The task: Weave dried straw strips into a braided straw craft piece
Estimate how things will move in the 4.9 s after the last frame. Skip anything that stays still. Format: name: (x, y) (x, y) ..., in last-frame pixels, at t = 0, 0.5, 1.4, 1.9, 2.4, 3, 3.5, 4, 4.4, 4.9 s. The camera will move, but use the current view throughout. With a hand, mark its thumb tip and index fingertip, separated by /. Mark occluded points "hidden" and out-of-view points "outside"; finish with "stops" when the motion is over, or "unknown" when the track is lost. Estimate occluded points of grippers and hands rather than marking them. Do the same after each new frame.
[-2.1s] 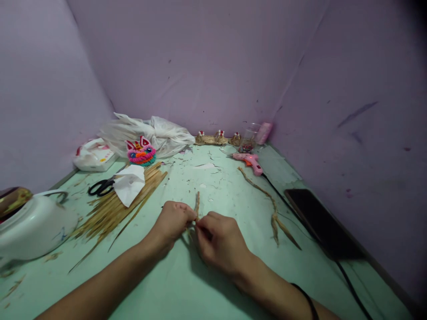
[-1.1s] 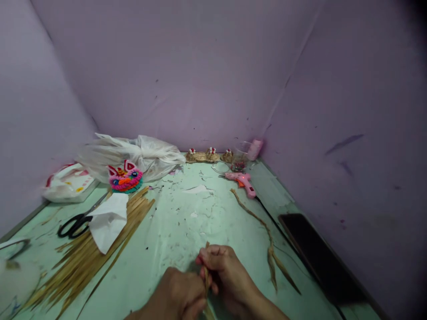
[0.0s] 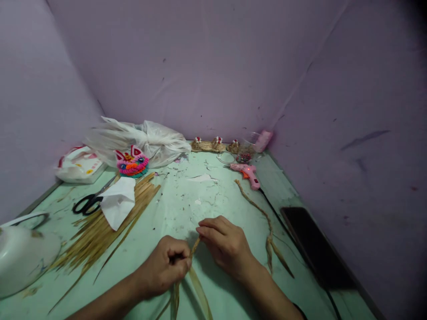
braided straw piece with loose ends: (191, 254) (199, 253) (195, 239) (195, 233) (198, 247) (197, 254) (196, 251) (198, 245) (200, 241) (188, 259)
left hand: (190, 261)/(179, 269) (193, 256)/(188, 270) (195, 243)/(192, 252) (197, 233)/(197, 242) (203, 239)/(201, 246) (201, 247)/(199, 246) (201, 242)/(195, 239) (199, 242)/(196, 246) (202, 278)/(206, 277) (193, 231)/(175, 248)
right hand: (207, 237)/(195, 232) (202, 234)/(200, 229) (198, 239)/(196, 243) (199, 233)/(197, 228) (197, 243)/(197, 239) (195, 255)/(196, 247) (196, 250)/(200, 249) (199, 240)/(205, 242) (200, 241)/(202, 243) (185, 264)/(193, 267)

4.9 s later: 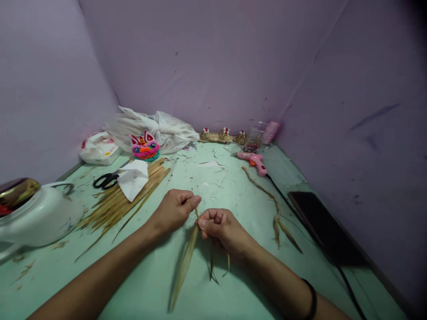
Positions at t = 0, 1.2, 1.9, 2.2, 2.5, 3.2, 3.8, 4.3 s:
braided straw piece with loose ends: (197, 220) (201, 215) (200, 217) (200, 217) (200, 215) (215, 222) (209, 215) (209, 215)
left hand: (202, 198)/(186, 211) (201, 219)/(201, 225) (202, 221)/(196, 228) (200, 217)/(196, 222) (202, 213)/(193, 218) (213, 232)/(203, 239) (203, 220)/(200, 231) (209, 220)/(204, 228)
right hand: (196, 222)/(202, 228) (199, 216)/(200, 216) (200, 218)/(201, 219) (203, 215)/(207, 222) (203, 230)/(195, 230) (210, 203)/(216, 210) (208, 206)/(212, 211) (211, 202)/(214, 207)

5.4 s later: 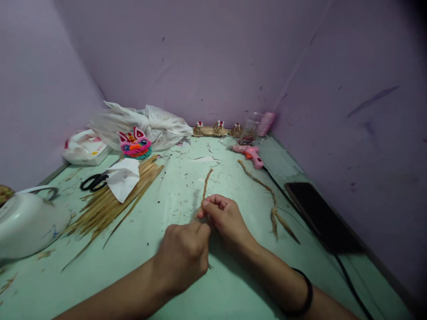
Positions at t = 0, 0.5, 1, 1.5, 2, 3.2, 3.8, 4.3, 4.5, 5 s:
braided straw piece with loose ends: (203, 207) (198, 211) (198, 213) (197, 211) (197, 211) (203, 207) (195, 212) (193, 212) (194, 211) (202, 215)
left hand: (204, 235)/(204, 246) (203, 214)/(198, 223) (201, 217)/(197, 226) (197, 211)/(195, 218) (201, 212)/(195, 220) (208, 239)/(211, 245) (196, 220)/(190, 227) (192, 212)/(193, 218) (193, 214)/(193, 219) (195, 220)/(195, 229)
right hand: (202, 202)/(204, 208) (196, 210)/(198, 214) (199, 212)/(200, 217) (201, 223)/(198, 234) (204, 207)/(203, 212) (203, 203)/(207, 210) (196, 213)/(198, 219) (200, 223)/(196, 228) (201, 231)/(193, 230) (207, 198)/(208, 188)

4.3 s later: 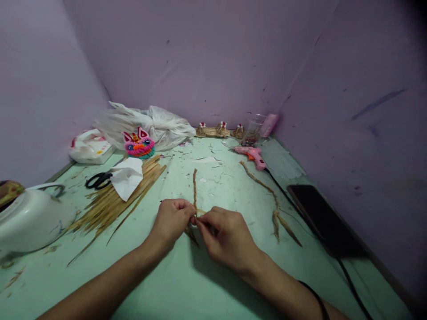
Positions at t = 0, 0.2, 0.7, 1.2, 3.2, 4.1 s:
braided straw piece with loose ends: (195, 212) (196, 211) (204, 215) (208, 214) (188, 182) (202, 204)
left hand: (194, 212)/(195, 218) (195, 214)/(195, 218) (197, 219)/(197, 228) (210, 217)/(203, 227) unknown
right hand: (202, 223)/(198, 227) (202, 231)/(195, 230) (210, 198)/(210, 188) (217, 188)/(215, 196) (206, 177)/(207, 176) (199, 206)/(203, 217)

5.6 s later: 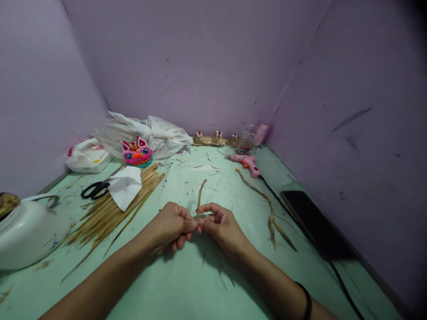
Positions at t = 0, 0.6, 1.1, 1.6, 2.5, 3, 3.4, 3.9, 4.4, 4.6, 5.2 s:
braided straw piece with loose ends: (197, 216) (196, 217) (197, 217) (203, 215) (194, 223) (186, 234) (190, 225) (198, 212) (197, 217) (196, 220) (198, 226)
left hand: (198, 225)/(198, 231) (196, 216)/(196, 222) (199, 215)/(194, 223) (202, 217)/(198, 225) (189, 197)/(191, 204) (184, 199)/(183, 202) (182, 191)/(184, 196) (199, 223)/(198, 230) (198, 224)/(196, 227) (198, 221)/(194, 223) (193, 235)/(196, 235)
right hand: (196, 222)/(197, 216) (199, 227)/(193, 232) (207, 213)/(203, 212) (204, 217)/(206, 221) (194, 226)/(196, 231) (188, 241)/(188, 253) (190, 229)/(188, 238) (195, 217)/(193, 222) (199, 217)/(193, 219) (212, 205)/(208, 208) (179, 184)/(178, 187)

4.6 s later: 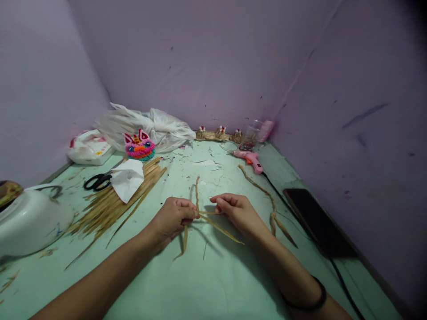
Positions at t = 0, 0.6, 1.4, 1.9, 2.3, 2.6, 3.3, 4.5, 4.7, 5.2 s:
braided straw piece with loose ends: (197, 213) (199, 219) (200, 226) (195, 216) (196, 211) (199, 211) (199, 211) (196, 209) (195, 206) (195, 203)
single dried straw strip: (137, 205) (137, 205) (150, 201) (191, 177) (233, 255) (241, 255) (240, 252) (199, 260) (193, 263) (185, 263)
left hand: (200, 215)/(196, 217) (195, 229)/(198, 228) (193, 229)/(202, 230) (192, 223)/(193, 225) (196, 217)/(193, 220) (199, 220)/(196, 223) (199, 219)/(197, 223) (193, 215)/(195, 222) (194, 210)/(195, 218) (196, 206)/(194, 211)
right hand: (214, 199)/(209, 202) (181, 177)/(180, 180) (160, 167)/(164, 170) (189, 138)/(188, 140) (204, 207)/(209, 212) (202, 211)/(207, 216) (202, 214)/(203, 220) (199, 217)/(199, 220) (200, 212)/(198, 215) (201, 201)/(198, 201)

